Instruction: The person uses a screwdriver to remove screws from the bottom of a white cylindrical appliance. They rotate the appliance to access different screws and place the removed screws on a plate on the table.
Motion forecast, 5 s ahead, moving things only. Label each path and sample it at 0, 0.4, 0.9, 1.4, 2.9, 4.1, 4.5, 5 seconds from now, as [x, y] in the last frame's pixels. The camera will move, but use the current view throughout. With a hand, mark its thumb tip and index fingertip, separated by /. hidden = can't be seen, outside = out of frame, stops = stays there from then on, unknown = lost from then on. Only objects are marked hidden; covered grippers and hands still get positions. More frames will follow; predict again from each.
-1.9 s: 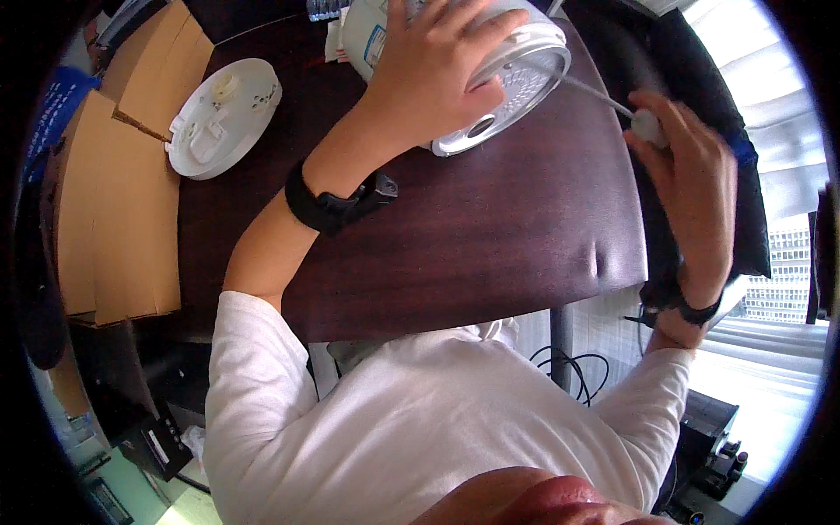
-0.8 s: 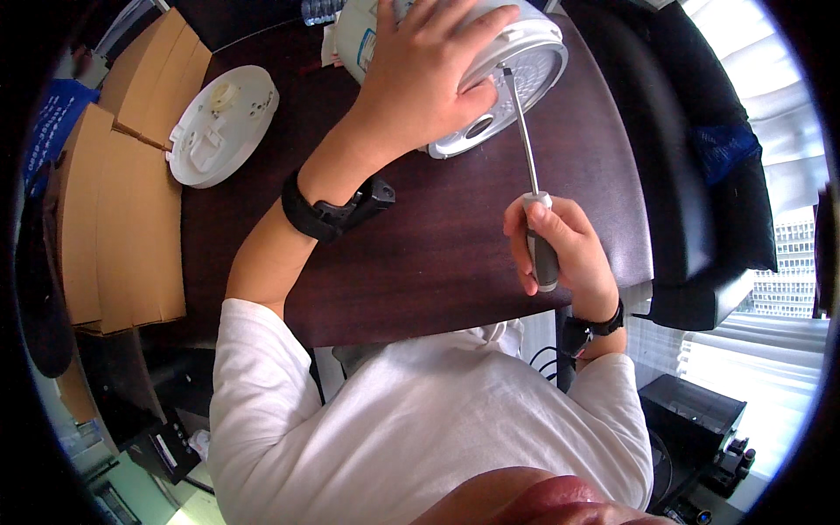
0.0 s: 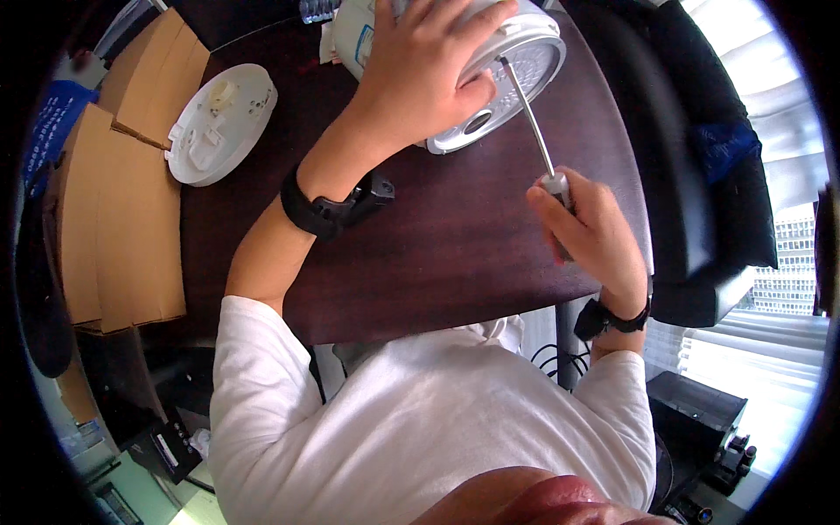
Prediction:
white rice cooker: [483, 60] [484, 59] [486, 60] [487, 59] [485, 60] [489, 49] [484, 60] [420, 76]
gray-handled screwdriver: [549, 167] [617, 104] [569, 163] [539, 184] [539, 176] [596, 86] [588, 95] [588, 95]
left hand: [482, 73]/[509, 3] [485, 74]/[509, 4] [486, 73]/[518, 8] [481, 75]/[510, 4] [480, 74]/[510, 3] [446, 78]/[461, 68] [442, 84]/[452, 73] [433, 87]/[428, 71]
right hand: [532, 191]/[546, 203] [633, 123]/[635, 92] [559, 182]/[556, 199] [552, 185]/[524, 231] [529, 189]/[531, 213] [584, 91]/[572, 113] [577, 98]/[569, 122] [576, 99]/[568, 121]

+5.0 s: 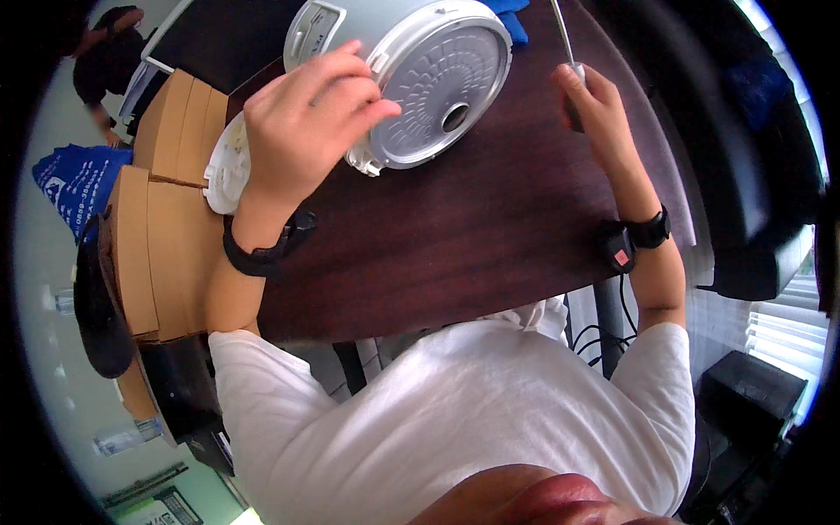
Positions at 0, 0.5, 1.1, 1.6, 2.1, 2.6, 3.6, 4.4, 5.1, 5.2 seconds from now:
white rice cooker: [407, 63] [407, 63] [407, 63] [407, 63] [407, 63] [395, 87] [420, 61] [465, 40] stops
gray-handled screwdriver: [571, 58] [561, 66] [570, 71] [570, 70] [567, 70] [578, 64] [571, 66] [547, 146] stops
left hand: [381, 100]/[364, 90] [266, 128]/[274, 123] [254, 141]/[260, 141] [230, 140]/[232, 142] [258, 172]/[250, 146] [351, 130]/[349, 68] [376, 81]/[347, 66] [471, 68]/outside stops
right hand: [557, 65]/[559, 90] [544, 79]/[551, 99] [556, 80]/[558, 99] [555, 78]/[559, 99] [553, 82]/[561, 103] [560, 70]/[564, 94] [554, 78]/[546, 89] [548, 159]/[528, 162] stops

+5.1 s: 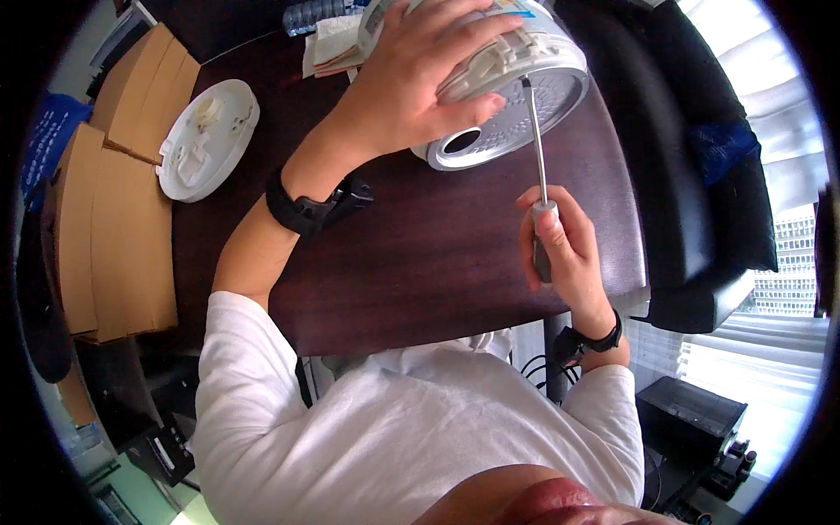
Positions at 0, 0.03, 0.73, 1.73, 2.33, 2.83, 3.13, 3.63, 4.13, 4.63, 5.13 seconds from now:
gray-handled screwdriver: [543, 193] [544, 193] [568, 192] [586, 176] [612, 163] [548, 199] [555, 205] [551, 203] [551, 203] [557, 192] [559, 178]
left hand: [495, 97]/[523, 26] [495, 97]/[523, 26] [497, 94]/[526, 26] [494, 95]/[529, 26] [486, 88]/[521, 21] [486, 91]/[521, 23] [487, 93]/[518, 18] [488, 97]/[511, 12] [487, 89]/[521, 23] [484, 97]/[506, 12] [487, 86]/[521, 19]
right hand: [543, 207]/[520, 203] [543, 207]/[519, 203] [550, 211]/[557, 203] [565, 202]/[579, 195] [596, 185]/[604, 179] [566, 197]/[525, 222] [583, 200]/[533, 227] [579, 194]/[529, 225] [581, 194]/[530, 224] [550, 198]/[535, 211] [536, 197]/[542, 199]

